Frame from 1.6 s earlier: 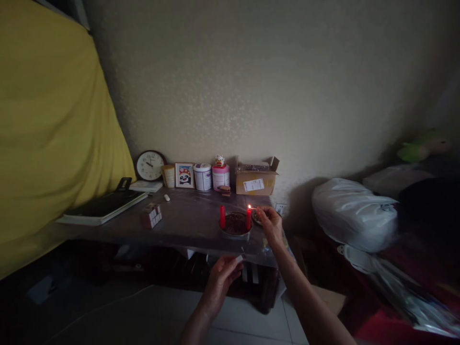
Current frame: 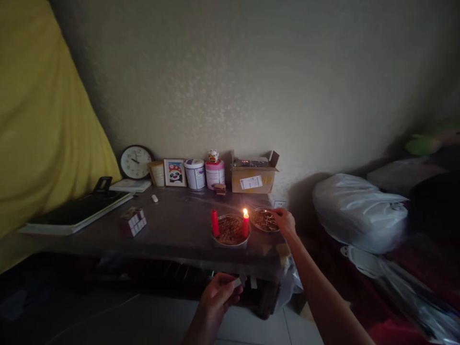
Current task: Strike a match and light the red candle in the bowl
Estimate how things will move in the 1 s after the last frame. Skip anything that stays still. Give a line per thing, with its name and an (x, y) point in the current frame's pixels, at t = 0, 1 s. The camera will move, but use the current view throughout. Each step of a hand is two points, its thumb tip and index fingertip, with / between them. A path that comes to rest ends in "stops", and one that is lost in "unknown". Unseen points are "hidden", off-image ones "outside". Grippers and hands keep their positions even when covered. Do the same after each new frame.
left hand: (231, 282)/(232, 282) (237, 298)/(235, 288)
right hand: (272, 213)/(271, 212) (240, 298)/(236, 296)

